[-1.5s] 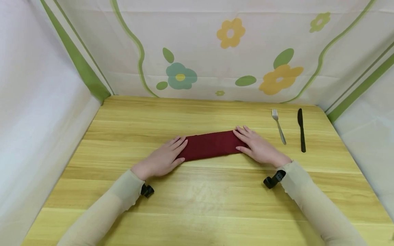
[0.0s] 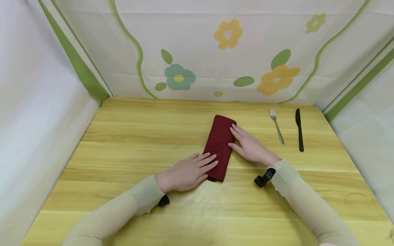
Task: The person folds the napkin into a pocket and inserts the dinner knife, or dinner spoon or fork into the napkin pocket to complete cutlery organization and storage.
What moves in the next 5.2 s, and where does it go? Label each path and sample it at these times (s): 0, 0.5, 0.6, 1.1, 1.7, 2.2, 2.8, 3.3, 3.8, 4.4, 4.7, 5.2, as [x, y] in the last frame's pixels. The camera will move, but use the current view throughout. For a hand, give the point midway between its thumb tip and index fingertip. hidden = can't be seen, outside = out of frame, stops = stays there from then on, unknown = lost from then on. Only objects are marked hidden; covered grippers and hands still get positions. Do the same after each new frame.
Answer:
silver fork: [277, 126] [277, 126] [277, 126] [277, 126] [277, 126] [276, 126] [274, 125] [264, 116] [246, 116] [227, 126] [226, 128] [227, 132]
left hand: [213, 171] [222, 172] stops
right hand: [230, 136] [221, 129] [220, 129] [234, 123] [280, 120] [276, 126] [275, 123] [264, 115] [246, 119] [226, 132] [226, 130] [228, 127]

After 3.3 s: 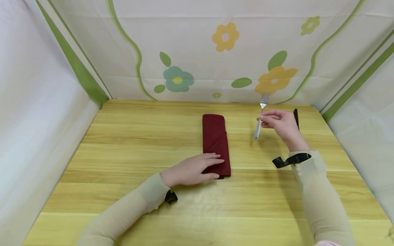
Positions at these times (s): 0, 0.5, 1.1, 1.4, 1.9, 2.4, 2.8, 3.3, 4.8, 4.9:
silver fork: [261, 116] [244, 116] [225, 127] [224, 128] [225, 132] [232, 127] [232, 125] [219, 122] [211, 134] [211, 134]
left hand: [221, 170] [220, 153] [224, 150] [224, 152] [225, 154] [223, 159] [222, 172] stops
right hand: [262, 116] [244, 119] [225, 132] [224, 131] [226, 128] [235, 121] [235, 119] [222, 114] [210, 128] [210, 129]

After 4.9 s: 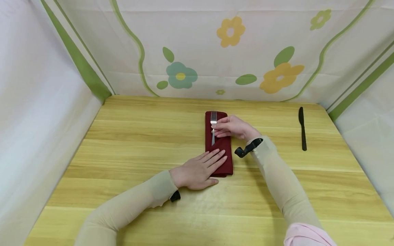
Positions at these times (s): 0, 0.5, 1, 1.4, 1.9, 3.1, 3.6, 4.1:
silver fork: [214, 132] [214, 132] [214, 136] [213, 138] stops
left hand: [223, 171] [224, 171] [223, 170] [223, 169] [223, 170] [221, 166] [220, 163] unknown
right hand: [213, 127] [216, 120] [216, 123] [215, 126] [215, 128] [214, 129] [225, 116] unknown

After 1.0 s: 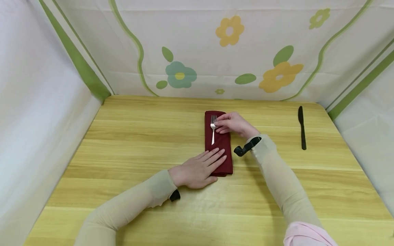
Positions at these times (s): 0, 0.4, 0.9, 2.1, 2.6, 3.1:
right hand: [215, 123] [215, 126] [214, 127] [213, 129] [225, 115] unknown

